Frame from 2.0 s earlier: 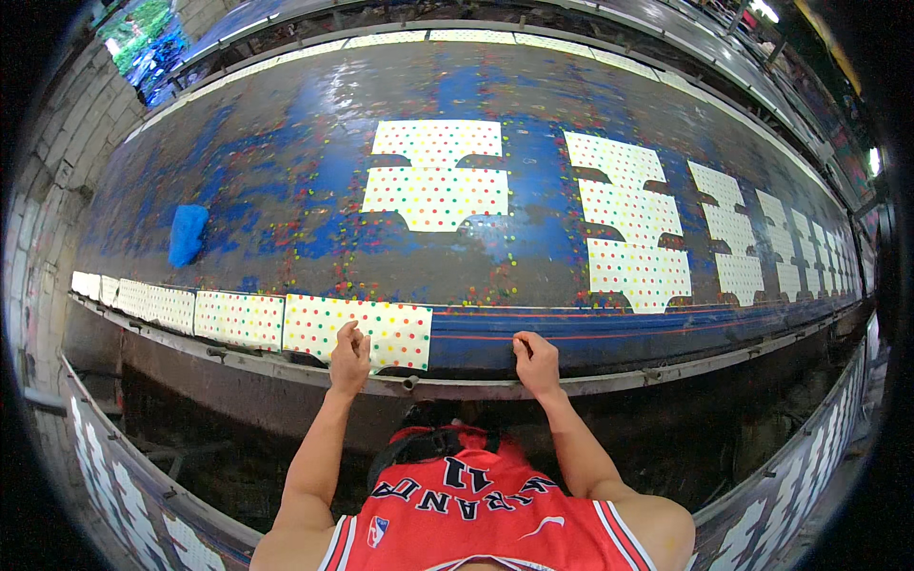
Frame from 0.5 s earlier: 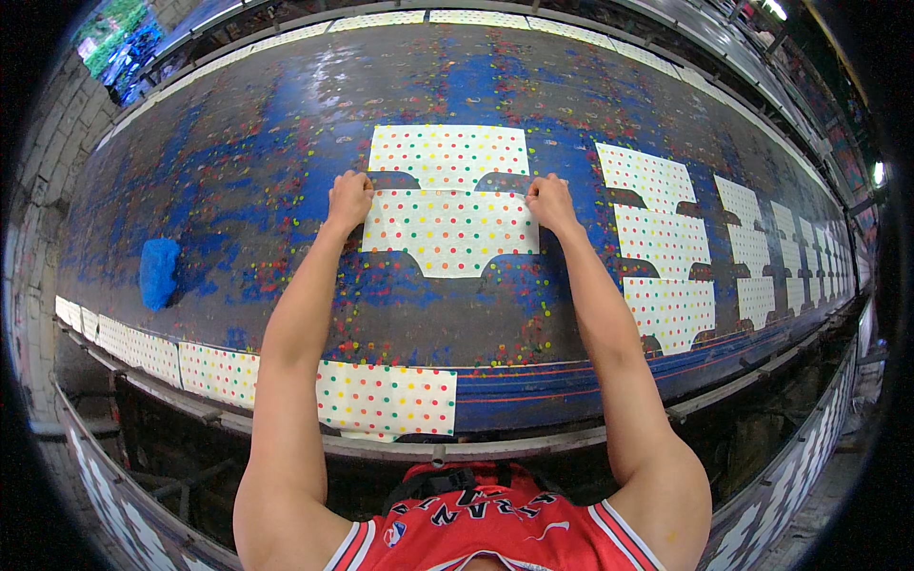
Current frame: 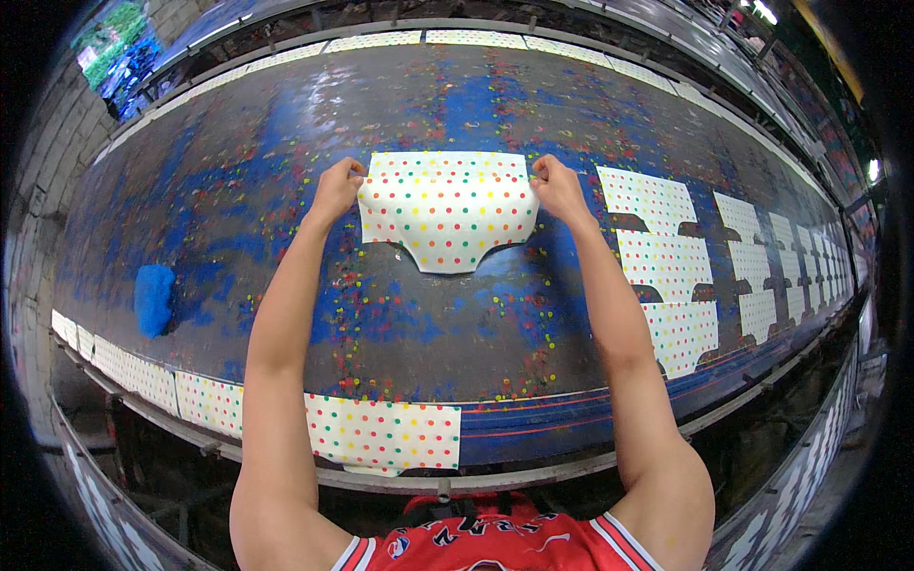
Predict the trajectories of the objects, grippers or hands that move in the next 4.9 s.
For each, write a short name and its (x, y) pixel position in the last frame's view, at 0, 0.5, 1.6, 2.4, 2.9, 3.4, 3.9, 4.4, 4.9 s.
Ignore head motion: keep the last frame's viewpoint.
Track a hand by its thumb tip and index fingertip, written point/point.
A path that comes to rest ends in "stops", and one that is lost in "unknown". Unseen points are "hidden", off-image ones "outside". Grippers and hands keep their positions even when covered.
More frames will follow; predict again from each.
white polka-dot fabric piece: (448, 217) (447, 185) (489, 189) (566, 448) (566, 447) (553, 432) (558, 447) (562, 458) (551, 446)
left hand: (360, 180)/(357, 177) (372, 156)/(371, 154) (353, 178)/(350, 168) (447, 414)/(443, 397) (443, 415)/(439, 397) (449, 392)/(445, 375) (445, 423)/(446, 404) (445, 427)/(442, 412) (448, 412)/(445, 398)
right hand: (536, 179)/(537, 176) (521, 161)/(520, 159) (614, 168)/(616, 163) (641, 400)/(643, 392) (638, 403)/(641, 393) (625, 385)/(628, 374) (630, 404)/(634, 391) (638, 408)/(647, 395) (628, 397)/(638, 382)

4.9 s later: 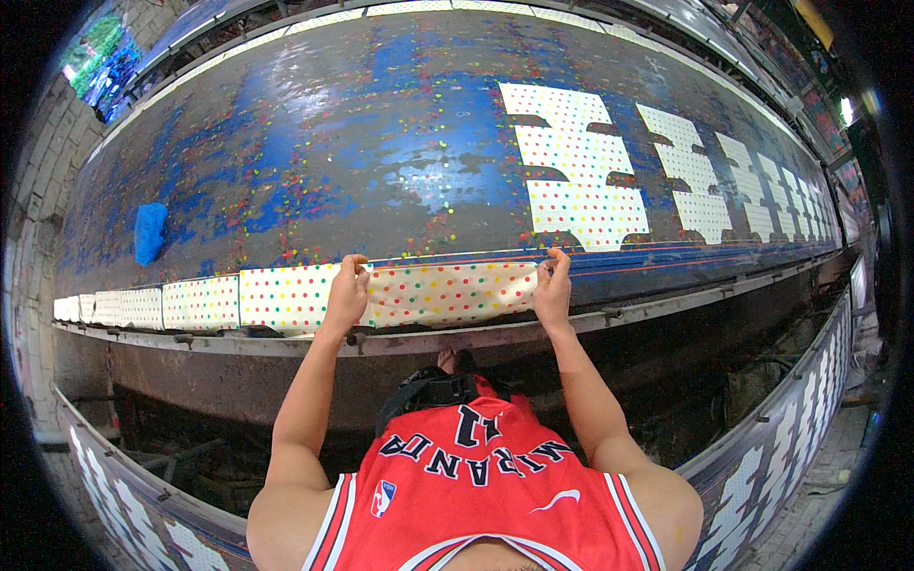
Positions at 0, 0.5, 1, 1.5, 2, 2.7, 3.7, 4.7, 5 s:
white polka-dot fabric piece: (591, 213) (591, 213) (591, 213) (591, 213) (591, 213) (580, 217) (607, 213) (567, 161) (567, 161)
left hand: (366, 275)/(364, 263) (368, 265)/(367, 256) (417, 252)/(415, 243) (494, 294)/(494, 287) (511, 207)/(507, 202) (506, 188)/(503, 183) (525, 180)/(524, 177) (501, 133)/(497, 129) (502, 135)/(499, 134)
right hand: (541, 267)/(549, 252) (536, 261)/(545, 243) (553, 268)/(556, 255) (536, 293)/(534, 268) (631, 211)/(629, 208) (627, 196)/(630, 195) (665, 194)/(663, 190) (612, 143)/(610, 142) (611, 143)/(610, 143)

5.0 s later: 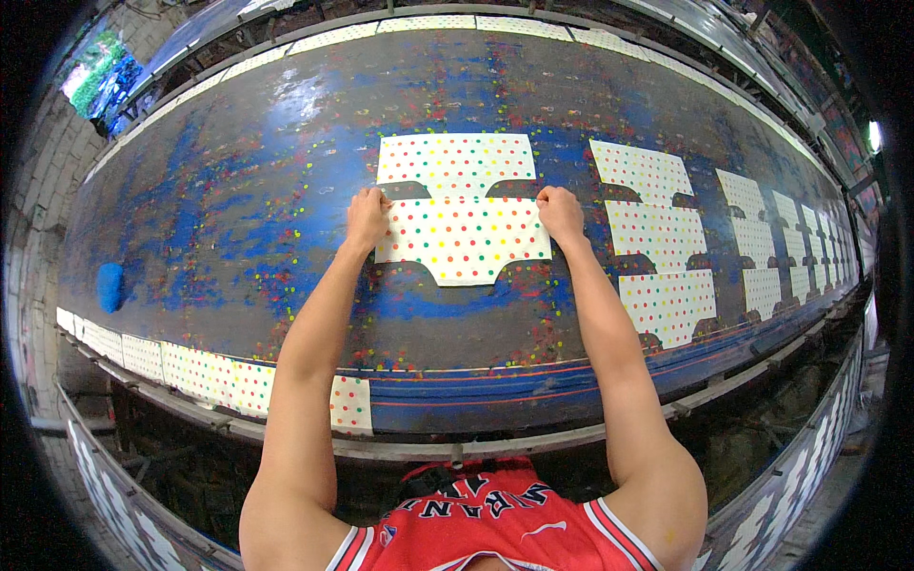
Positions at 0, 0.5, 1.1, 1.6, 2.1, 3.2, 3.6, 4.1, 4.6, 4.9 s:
white polka-dot fabric piece: (463, 237) (459, 250) (463, 416) (466, 413) (465, 398) stops
white polka-dot fabric piece: (671, 304) (671, 304) (671, 304) (671, 304) (671, 304) (671, 304) (662, 303) (683, 309) (685, 317) (668, 310)
left hand: (384, 206)/(382, 204) (367, 260)/(366, 257) (364, 384)/(363, 371) (366, 383)/(365, 374) (372, 361)/(367, 347) (572, 314)/(569, 306) (599, 271)/(594, 267) (646, 323)/(645, 317) (641, 334)/(645, 329) (591, 316)/(595, 313)
right hand: (542, 202)/(542, 201) (557, 221)/(558, 220) (580, 375)/(581, 373) (574, 379)/(575, 377) (560, 353)/(562, 351) (679, 340)/(676, 335) (706, 288)/(704, 286) (694, 267)/(696, 264) (712, 264)/(712, 263) (711, 255)/(712, 252)

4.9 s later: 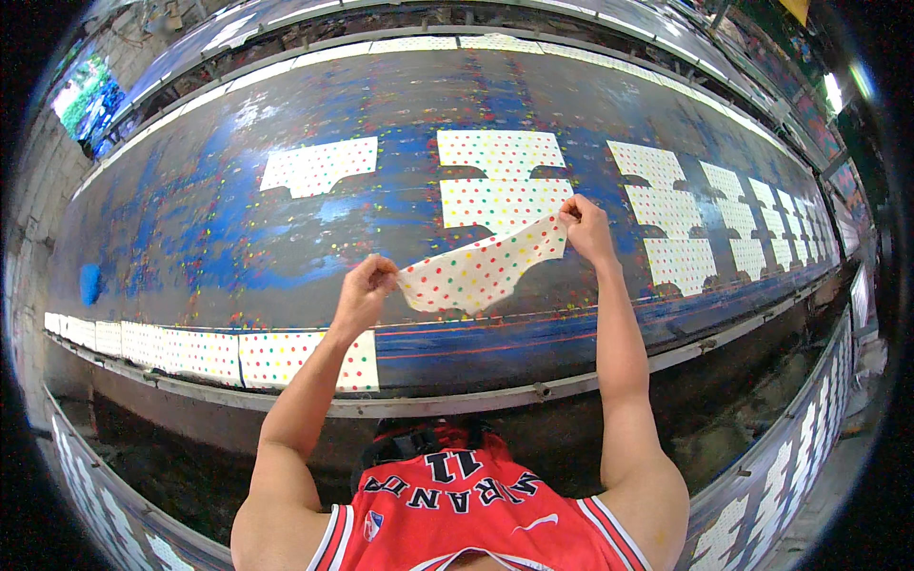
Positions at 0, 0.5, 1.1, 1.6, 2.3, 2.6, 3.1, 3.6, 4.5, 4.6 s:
white polka-dot fabric piece: (483, 270) (318, 235) (319, 186) (326, 172) (303, 161) (315, 172) (445, 349) (458, 343) (458, 355) (458, 355)
left hand: (390, 277)/(393, 274) (244, 229)/(245, 221) (267, 169)/(268, 166) (277, 161)/(279, 159) (250, 168)/(250, 167) (238, 171)/(239, 168) (335, 309)/(332, 297) (349, 323)/(347, 312) (368, 325)/(365, 317) (367, 324)/(366, 316)
right hand: (562, 215)/(564, 213) (409, 194)/(409, 192) (383, 152)/(385, 150) (384, 141)/(387, 140) (377, 134)/(380, 133) (425, 132)/(428, 132) (546, 305)/(546, 292) (554, 312)/(556, 296) (534, 315)/(537, 299) (533, 314)/(535, 299)

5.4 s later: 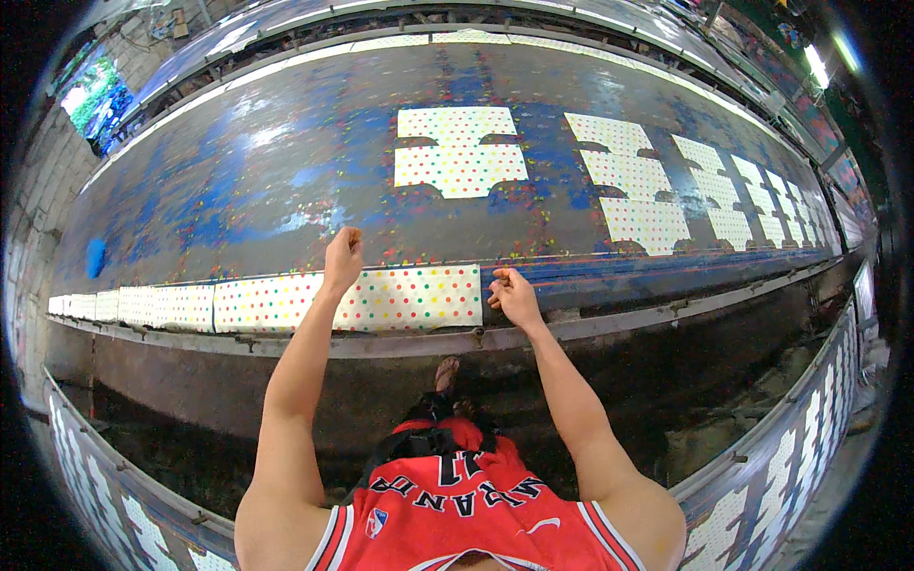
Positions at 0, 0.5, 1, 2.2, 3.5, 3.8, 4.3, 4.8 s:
white polka-dot fabric piece: (461, 167) (461, 167) (462, 176) (459, 134) (567, 252) (558, 288) (550, 285) (547, 282)
left hand: (358, 243)/(357, 236) (385, 168)/(386, 167) (394, 157)/(394, 157) (398, 118)/(400, 117) (466, 237)/(459, 205) (473, 267)/(459, 239) (466, 261)/(457, 239) (462, 259)/(452, 243)
right hand: (493, 283)/(495, 275) (527, 192)/(525, 195) (519, 152)/(520, 149) (508, 114)/(509, 110) (633, 240)/(639, 228) (613, 261)/(618, 247) (602, 255)/(608, 241) (605, 256)/(612, 244)

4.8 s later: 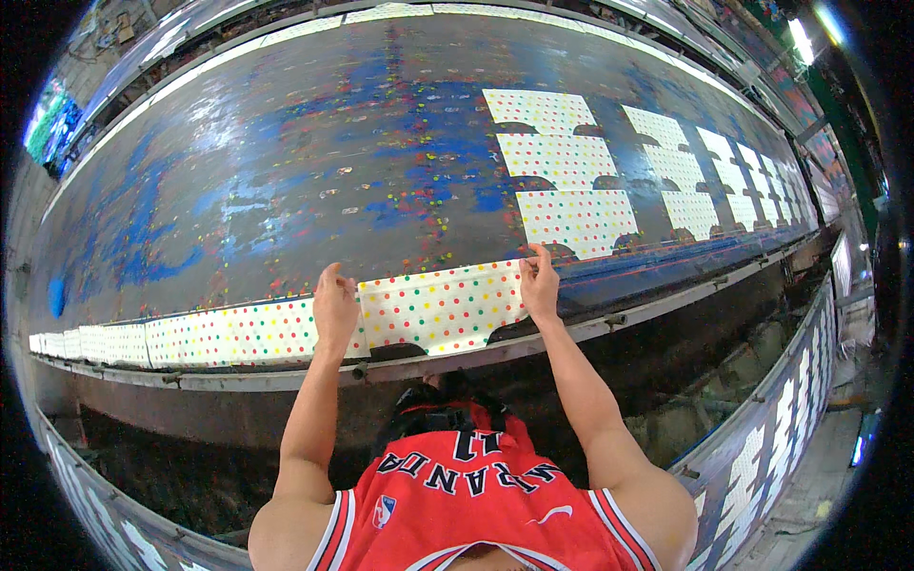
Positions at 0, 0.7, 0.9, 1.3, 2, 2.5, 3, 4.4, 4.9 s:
white polka-dot fabric piece: (440, 307) (466, 301) stops
left hand: (349, 282)/(338, 266) (466, 286)/(459, 272) (539, 306)/(531, 288) (542, 307)/(539, 275) (541, 272)/(536, 254) (504, 252)/(488, 236) (485, 239)/(475, 208) (508, 226)/(501, 217) (499, 199)/(493, 196)
right hand: (524, 262)/(532, 247) (617, 248)/(614, 246) (626, 260)/(623, 258) (626, 277)/(626, 275) (627, 276)/(628, 276) (630, 272)/(632, 277) (633, 271)/(636, 280) (635, 231)/(634, 232) (615, 201)/(615, 197)

